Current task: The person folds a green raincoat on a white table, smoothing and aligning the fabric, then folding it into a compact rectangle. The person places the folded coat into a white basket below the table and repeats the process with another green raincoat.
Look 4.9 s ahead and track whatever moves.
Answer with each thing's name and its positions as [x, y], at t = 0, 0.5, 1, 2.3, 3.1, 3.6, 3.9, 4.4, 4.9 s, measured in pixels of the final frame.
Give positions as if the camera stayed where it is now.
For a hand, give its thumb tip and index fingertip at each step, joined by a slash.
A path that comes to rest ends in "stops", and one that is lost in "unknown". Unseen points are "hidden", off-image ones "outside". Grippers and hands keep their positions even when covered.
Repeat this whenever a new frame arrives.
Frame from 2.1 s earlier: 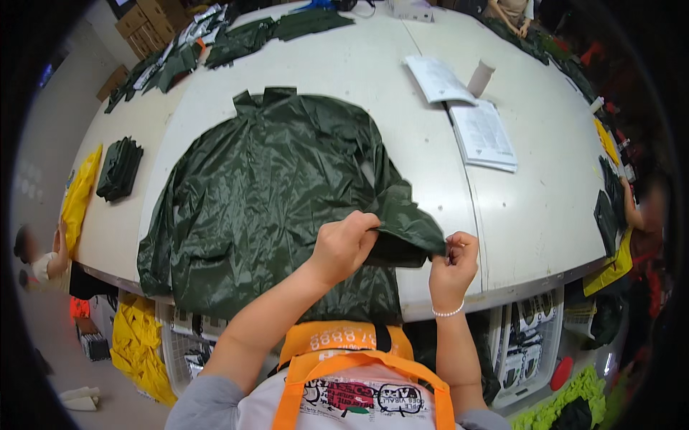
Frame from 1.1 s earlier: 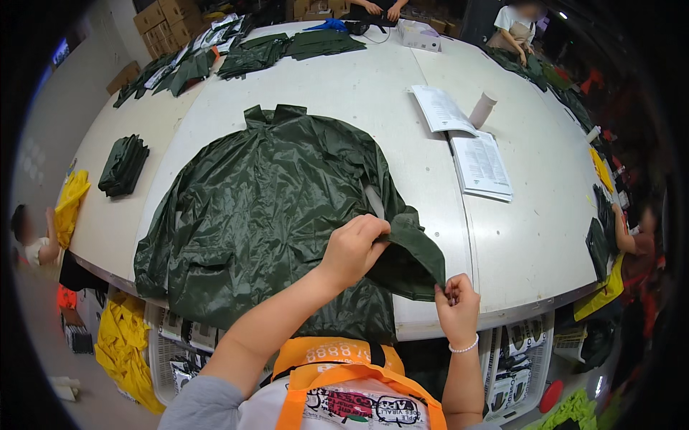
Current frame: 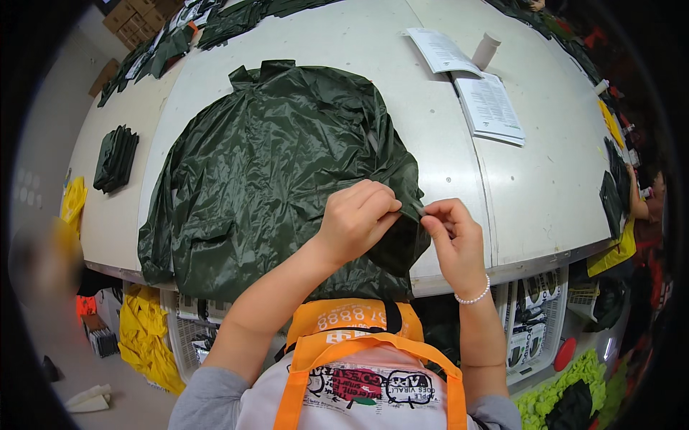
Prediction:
dark green raincoat: [280, 172] [283, 175] [266, 195] [266, 171] [249, 167] [239, 153] [237, 147] stops
small red thread snips: [425, 213] [428, 214] hidden [305, 265] [308, 231] [286, 222] [280, 218] [277, 216] [294, 229]
left hand: [390, 210]/[390, 205] [393, 213]/[392, 209] [270, 281]/[248, 261] [251, 248]/[243, 223] [272, 234]/[272, 226] [275, 218]/[277, 213] [276, 220]/[280, 215] [275, 221]/[278, 217] [285, 233]/[281, 230]
right hand: [426, 220]/[431, 212] [430, 221]/[434, 212] [359, 287]/[353, 271] [310, 263]/[301, 252] [288, 237]/[294, 237] [286, 226]/[291, 217] [279, 224]/[284, 215] [281, 220]/[284, 214] [294, 235]/[302, 229]

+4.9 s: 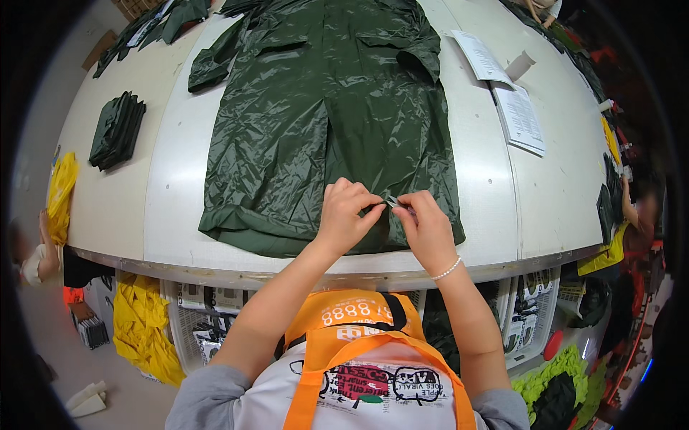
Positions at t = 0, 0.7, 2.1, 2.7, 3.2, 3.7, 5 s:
dark green raincoat: [328, 107] [317, 133] [305, 143] [307, 121] [304, 126] [324, 118] [348, 125]
small red thread snips: [396, 204] [328, 243] [317, 228] [328, 221] [321, 225] [390, 212] [523, 141]
left hand: [380, 207]/[377, 204] [199, 217]/[203, 207] [305, 236]/[300, 222] [310, 224]/[308, 221] [311, 228]/[311, 224] [327, 251]/[322, 244] [381, 155]/[373, 154]
right hand: [398, 210]/[405, 204] [331, 241]/[326, 232] [321, 230]/[322, 219] [331, 226]/[331, 215] [331, 229]/[331, 217] [389, 215]/[400, 202] [452, 123]/[459, 115]

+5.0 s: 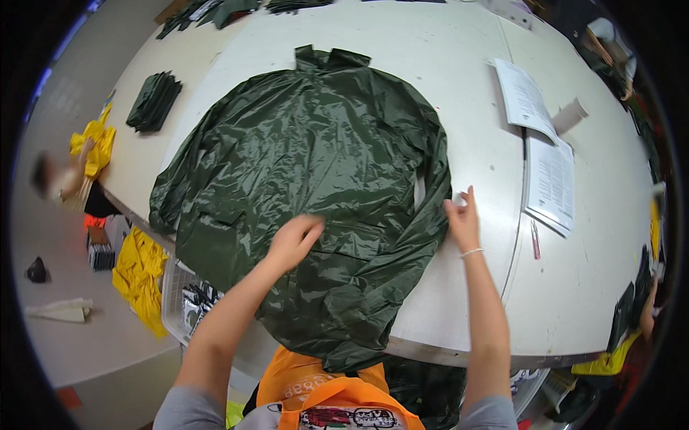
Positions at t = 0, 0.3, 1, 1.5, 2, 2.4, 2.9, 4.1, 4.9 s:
dark green raincoat: [307, 183] [283, 190] [201, 355] [186, 404] [211, 209] [225, 187] [211, 188] [200, 155] [218, 190]
left hand: [321, 229]/[320, 223] [352, 161]/[343, 140] [78, 345]/[96, 355] [97, 319]/[98, 313] [157, 281]/[143, 269] [161, 203]/[139, 202] [163, 175]/[157, 161] [178, 118]/[169, 105] [157, 211]/[152, 208]
right hand: [446, 202]/[466, 190] [313, 263]/[318, 224] [413, 412]/[444, 409] unknown

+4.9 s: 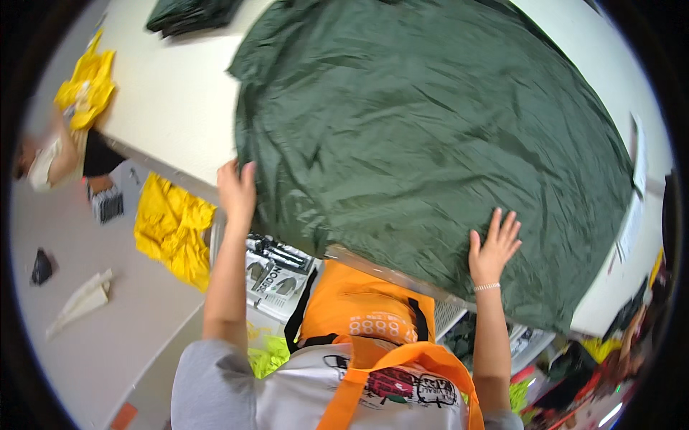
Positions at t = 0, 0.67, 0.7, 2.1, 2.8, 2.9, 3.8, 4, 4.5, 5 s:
dark green raincoat: [420, 140] [490, 190] [490, 194] [464, 209] [462, 147] [462, 146] [481, 160] [464, 155] [438, 159] [439, 155]
left hand: [244, 162]/[227, 156] [234, 218]/[246, 209] [232, 217]/[243, 209] [213, 265]/[224, 260] [244, 159]/[229, 144] [246, 162]/[232, 152] [375, 215]/[400, 199] [371, 221]/[396, 202] [250, 178]/[244, 175] [246, 159]/[243, 152]
right hand: [474, 228]/[500, 205] [562, 309]/[549, 312] [561, 309]/[550, 313] [533, 331]/[532, 317] [560, 240]/[568, 223] [544, 246]/[555, 227] [484, 264]/[483, 257] [463, 260]/[469, 236] [359, 268]/[367, 263] [530, 224]/[536, 221]

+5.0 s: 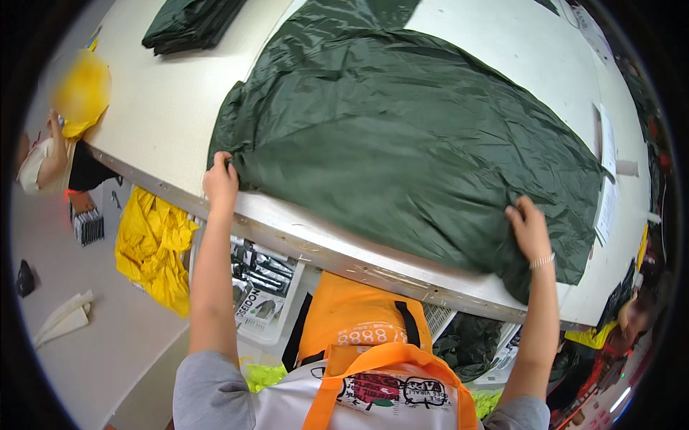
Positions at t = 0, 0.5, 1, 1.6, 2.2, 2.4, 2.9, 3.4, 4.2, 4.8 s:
dark green raincoat: [409, 150] [476, 161] [464, 144] [445, 138] [466, 188] [444, 199] [426, 206] [385, 182] [389, 179] [444, 204]
left hand: [231, 162]/[228, 155] [360, 168]/[369, 135] [348, 164]/[351, 120] [322, 29]/[284, 13] [238, 158]/[237, 143] [260, 192]/[257, 169] [259, 209]/[251, 182] [275, 212]/[268, 191] [256, 117]/[250, 98] [273, 106]/[271, 86]
right hand: [503, 211]/[509, 209] [539, 247]/[538, 249] [531, 228]/[541, 210] [552, 129]/[544, 102] [563, 276]/[566, 255] [536, 280]/[541, 266] [546, 251]/[547, 238] [333, 4]/outside unknown

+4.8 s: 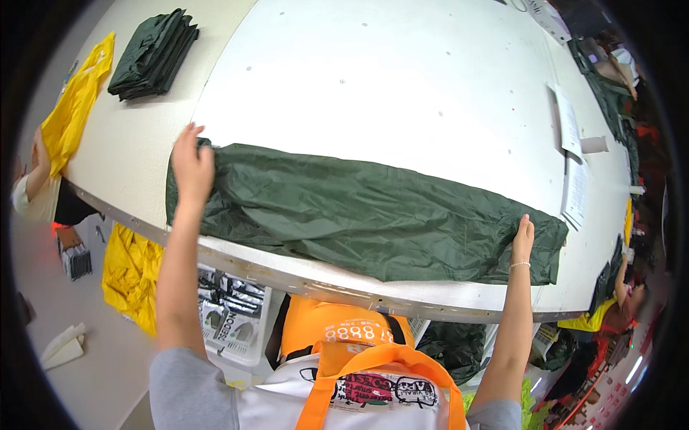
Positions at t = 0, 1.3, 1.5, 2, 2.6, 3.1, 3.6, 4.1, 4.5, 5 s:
dark green raincoat: [366, 215] [416, 213] [404, 209] [393, 203] [257, 149] [284, 177] [311, 185] [301, 186] [268, 178] [242, 163]
left hand: [205, 150]/[202, 132] [400, 226]/[401, 181] [400, 224]/[396, 183] [421, 212]/[410, 178] [379, 203]/[398, 191] [384, 212]/[386, 195] [400, 279]/[387, 255] [414, 274]/[402, 251] [190, 166]/[187, 169] [196, 131]/[183, 117]
right hand: [526, 219]/[526, 219] [523, 262]/[535, 261] [523, 275]/[532, 279] [531, 255]/[525, 244] [200, 195]/[190, 146] [388, 137]/[388, 141] [402, 165]/[420, 170] [349, 198]/[342, 168] [308, 184]/[315, 170] [235, 182]/[226, 171]

